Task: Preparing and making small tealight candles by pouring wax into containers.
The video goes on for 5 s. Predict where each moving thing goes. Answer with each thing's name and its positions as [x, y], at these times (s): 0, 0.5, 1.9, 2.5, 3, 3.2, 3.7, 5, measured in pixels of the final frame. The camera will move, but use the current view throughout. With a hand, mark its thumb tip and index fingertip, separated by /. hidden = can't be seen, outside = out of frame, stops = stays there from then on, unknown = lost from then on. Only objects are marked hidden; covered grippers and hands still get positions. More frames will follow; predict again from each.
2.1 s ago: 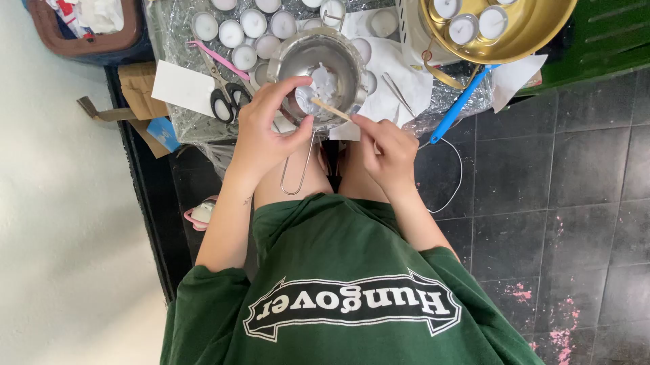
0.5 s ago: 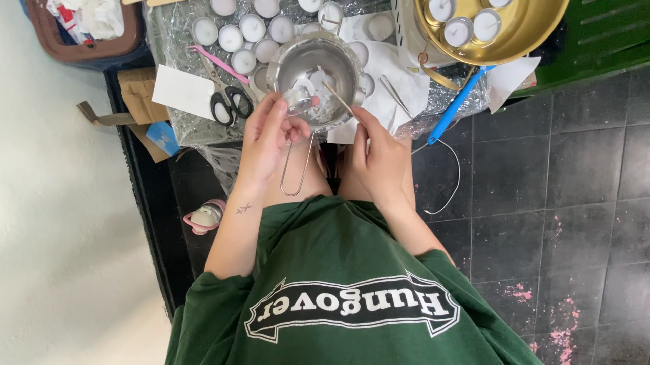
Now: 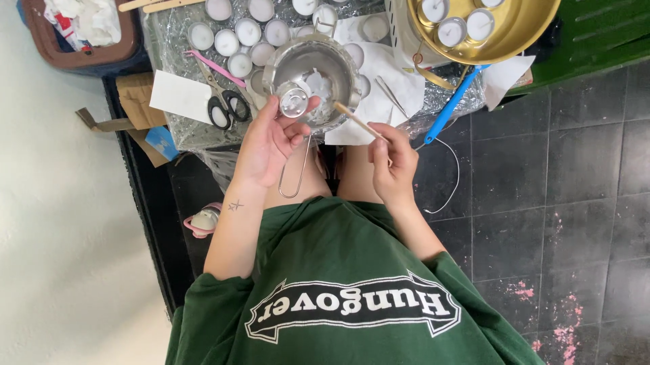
small metal tealight cup: [294, 101] [310, 108] [317, 112] [299, 114] [337, 120] [367, 129] [380, 136] hidden
wooden craft stick: [361, 123] [332, 118] [347, 111] [373, 114] [397, 104] [391, 108] stops
white paper tissue: [505, 78] [505, 78] [505, 78] [505, 78] [505, 78] [505, 78] [555, 105] [327, 162]
left hand: [270, 98]/[297, 94] [289, 103]/[312, 105] [299, 110]/[319, 108] [311, 127]/[291, 100] [346, 132]/[329, 105] [375, 145]/[363, 114] [368, 137]/[381, 118] [335, 183]/[343, 174]
right hand: [378, 140]/[373, 127] [357, 131]/[350, 119] [369, 127]/[362, 117] [382, 143]/[378, 123] [388, 135]/[387, 109] [438, 137]/[439, 126] [566, 151]/[566, 134] [354, 178]/[360, 171]

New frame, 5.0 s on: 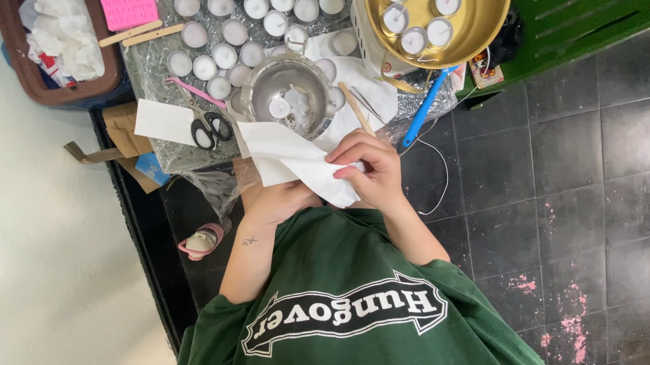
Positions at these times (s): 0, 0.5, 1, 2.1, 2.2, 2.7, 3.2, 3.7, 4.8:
white paper tissue: [300, 160] [304, 78] [323, 78] [332, 112] [335, 108] [301, 131] [303, 139] [309, 141] [334, 113]
left hand: [317, 182]/[325, 172] [305, 133]/[312, 132] [285, 122]/[290, 105] [312, 134]/[313, 127] [310, 134]/[311, 127] [308, 139]/[304, 121] [309, 150]/[307, 135] [300, 153]/[306, 138] [302, 131]/[308, 130]
right hand: [331, 173]/[336, 166] [334, 91]/[330, 94] [356, 105]/[362, 92] [351, 100]/[346, 84] [362, 99]/[354, 87] [311, 141]/[308, 123] [316, 154]/[311, 133] [327, 150]/[319, 141] [350, 102]/[344, 111]

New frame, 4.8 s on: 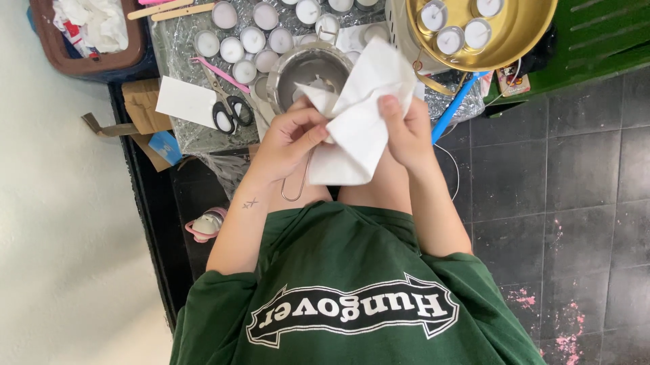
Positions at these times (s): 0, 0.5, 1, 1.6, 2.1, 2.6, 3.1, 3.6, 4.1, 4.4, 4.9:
small metal tealight cup: hidden hidden hidden hidden [324, 128] [334, 135] [333, 136] [332, 137] [338, 140] [341, 142] [347, 146]
white paper tissue: [361, 117] [342, 148] [336, 158] [348, 146] [399, 123] [352, 172] [350, 157] [371, 123] [362, 137] [364, 140] [368, 151]
left hand: [326, 131]/[331, 130] [324, 127]/[329, 131] [333, 127]/[338, 130] [334, 130]/[331, 140] [307, 116]/[312, 124] [336, 160]/[329, 125] [345, 147]/[344, 142] [326, 122]/[335, 125] [334, 134]/[336, 146] [342, 142]/[343, 149] [331, 131]/[343, 134]
right hand: [378, 107]/[369, 115] [348, 147]/[348, 125] [341, 146]/[347, 133] [353, 141]/[353, 132] [423, 137]/[425, 117] [351, 177]/[363, 158] [351, 159]/[348, 149] [401, 119]/[378, 102] [359, 149]/[361, 121] [356, 151]/[359, 123] [367, 155]/[363, 130]

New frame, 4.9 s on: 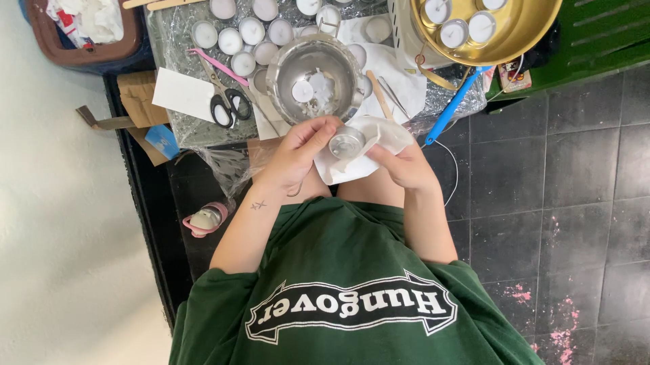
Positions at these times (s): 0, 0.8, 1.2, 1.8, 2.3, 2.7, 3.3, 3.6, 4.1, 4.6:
small metal tealight cup: [346, 143] [337, 120] [343, 129] [345, 127] [347, 125] [348, 124] [341, 124] [347, 122] [351, 123] [346, 118]
white paper tissue: [368, 148] [364, 154] [394, 133] [355, 139] [359, 128] [360, 135] [389, 136] [389, 119] [381, 131] [365, 136]
left hand: [330, 128]/[343, 131] [318, 118]/[334, 98] [320, 122]/[346, 100] [342, 142]/[346, 111] [342, 139]/[344, 105] [352, 137]/[347, 103] [321, 123]/[337, 107] [325, 118]/[344, 111] [329, 126]/[346, 121] [335, 138]/[347, 138]
right hand: [367, 152]/[362, 128] [358, 157]/[356, 134] [413, 125]/[433, 118] [360, 151]/[349, 140] [370, 144]/[355, 126] [371, 144]/[356, 133] [390, 131]/[397, 128] [395, 134]/[412, 109] [372, 131]/[380, 120] [357, 144]/[357, 134]

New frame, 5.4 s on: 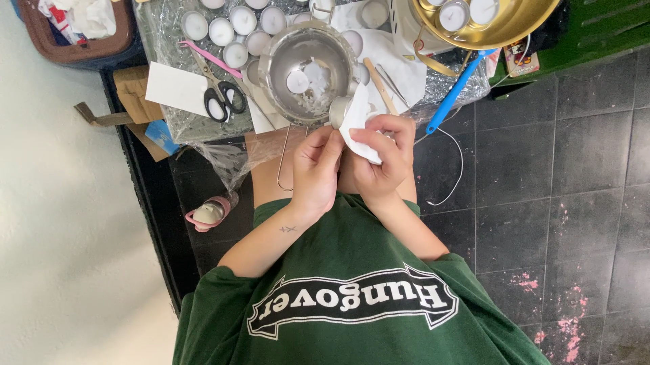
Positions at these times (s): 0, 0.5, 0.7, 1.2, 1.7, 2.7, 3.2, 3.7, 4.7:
small metal tealight cup: [340, 112] [346, 114] [346, 116] [348, 126] [349, 125] [341, 131] [333, 133] [345, 140] [335, 134]
white paper tissue: [361, 127] [382, 135] [373, 134] [370, 148] [361, 152] [370, 160] [364, 159] [366, 166] [362, 158]
left hand: [335, 136]/[345, 131] [331, 131]/[346, 128] [340, 137]/[348, 133] [347, 146]/[350, 141] [342, 144]/[344, 136] [340, 148]/[346, 139] [333, 154]/[337, 145] [344, 162]/[347, 150] [328, 153]/[341, 133]
right hand: [351, 135]/[358, 130] [358, 136]/[374, 121] [359, 135]/[369, 120] [353, 143]/[363, 129] [352, 144]/[349, 132] [352, 149]/[361, 141] [344, 155]/[349, 145] [352, 159]/[356, 154] [356, 141]/[372, 134]

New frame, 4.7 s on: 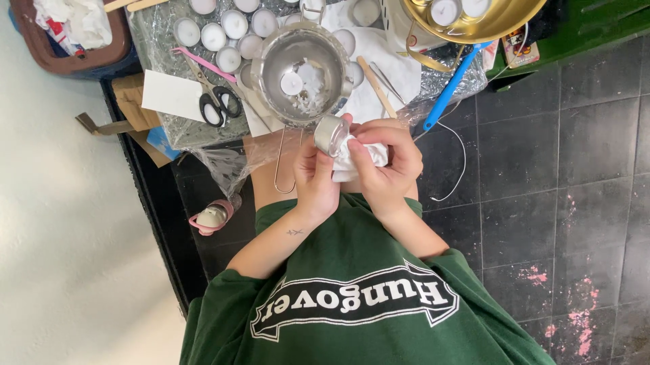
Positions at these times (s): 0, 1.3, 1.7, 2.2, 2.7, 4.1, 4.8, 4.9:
white paper tissue: [357, 158] [348, 170] [346, 175] [346, 179] [346, 183] [353, 153] stops
left hand: [324, 154]/[337, 134] [326, 153]/[335, 139] [326, 156]/[332, 142] [332, 156]/[341, 141] [339, 162]/[342, 151] [327, 148]/[331, 137] [327, 149]/[335, 140] [327, 149]/[334, 141]
right hand: [351, 141]/[366, 133] [344, 150]/[344, 139] [340, 157]/[340, 149] [341, 160]/[341, 154] [346, 160]/[348, 157] [339, 147]/[348, 131] stops

